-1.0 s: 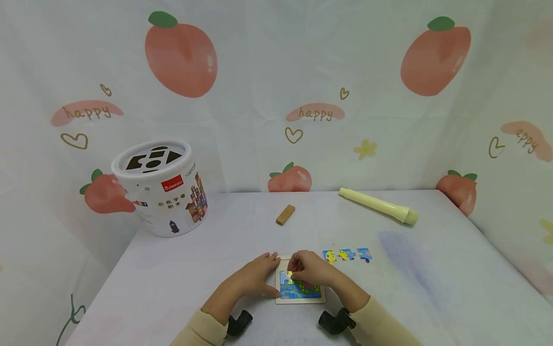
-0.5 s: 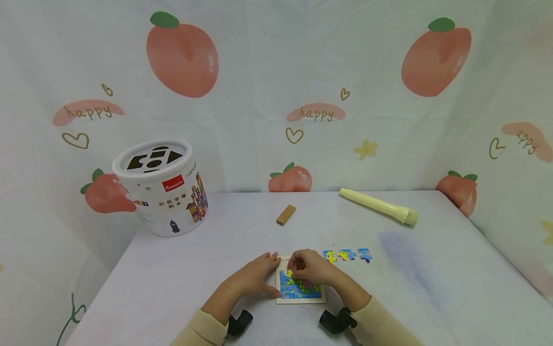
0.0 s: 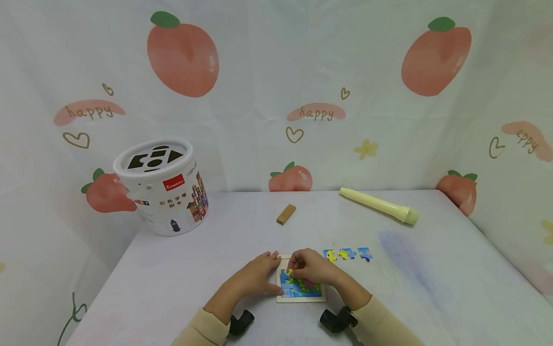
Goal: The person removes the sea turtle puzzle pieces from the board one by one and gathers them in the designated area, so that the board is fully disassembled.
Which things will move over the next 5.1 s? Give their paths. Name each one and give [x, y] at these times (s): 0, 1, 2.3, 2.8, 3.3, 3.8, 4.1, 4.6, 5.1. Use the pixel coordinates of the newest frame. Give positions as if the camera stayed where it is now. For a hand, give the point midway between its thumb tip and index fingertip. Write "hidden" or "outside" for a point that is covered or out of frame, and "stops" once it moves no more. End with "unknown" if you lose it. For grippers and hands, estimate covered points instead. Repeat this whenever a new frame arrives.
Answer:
blue and yellow puzzle piece: [287, 275] [286, 275] [330, 271] stops
right hand: [287, 275] [285, 274] [330, 269] [335, 272] [336, 277] [336, 274] [330, 271] [305, 268] [297, 275]

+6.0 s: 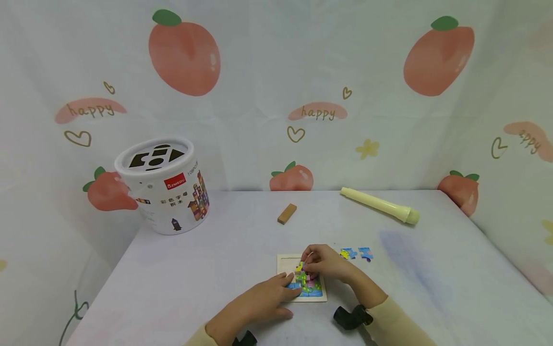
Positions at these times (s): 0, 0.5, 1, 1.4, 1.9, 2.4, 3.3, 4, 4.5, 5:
green, yellow and purple puzzle piece: [303, 272] [325, 271] [346, 270] [353, 271] stops
right hand: [299, 267] [321, 263] [343, 262] [349, 264] [354, 269] [351, 275] [352, 275] [353, 275] [335, 268] [311, 275]

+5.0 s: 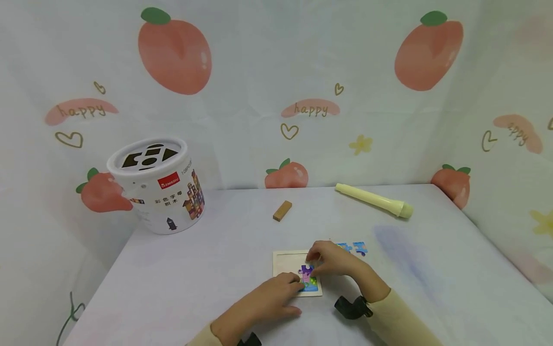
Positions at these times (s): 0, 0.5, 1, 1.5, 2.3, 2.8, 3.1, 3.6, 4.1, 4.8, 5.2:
purple and blue puzzle piece: [306, 269] [305, 270] [304, 269] [316, 265] [360, 261] [365, 263] stops
right hand: [307, 271] [302, 273] [304, 269] [314, 265] [357, 259] [363, 259] [365, 261] [366, 268] [367, 268] [368, 265] [350, 260]

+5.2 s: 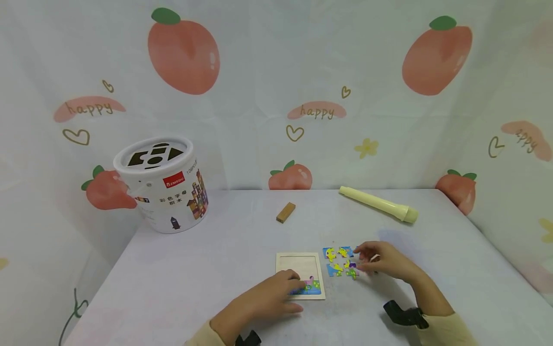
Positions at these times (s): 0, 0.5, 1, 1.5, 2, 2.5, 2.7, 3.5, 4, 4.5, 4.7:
blue corner puzzle piece: hidden [288, 287] [286, 286] [286, 286] [287, 285] [299, 284] [309, 283] [337, 287] stops
left hand: [304, 301] [282, 275] [277, 280] stops
right hand: [354, 264] [308, 269] [282, 285] [284, 286] [285, 282] [296, 277] [307, 277] [335, 281] [338, 286] [340, 294] [340, 292]

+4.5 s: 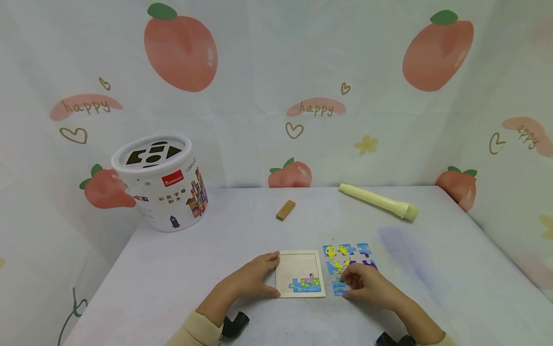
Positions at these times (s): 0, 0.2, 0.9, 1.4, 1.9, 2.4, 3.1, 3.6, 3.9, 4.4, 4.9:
blue and green puzzle piece: [299, 285] [299, 285] [299, 285] [299, 285] [299, 285] [299, 286] [299, 285] [300, 284] [305, 284] [322, 282] [342, 282]
right hand: [340, 292] [340, 290] [337, 286] [314, 277] [300, 277] [298, 286] [300, 286] [299, 283] [305, 282] [321, 280] [342, 279]

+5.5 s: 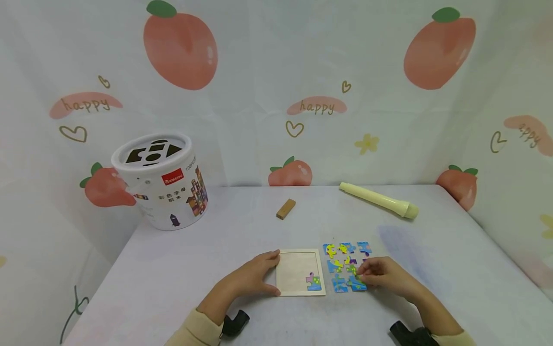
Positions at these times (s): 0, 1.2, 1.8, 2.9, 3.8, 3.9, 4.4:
right hand: [357, 279] [360, 287] [360, 287] [327, 274] [310, 280] stops

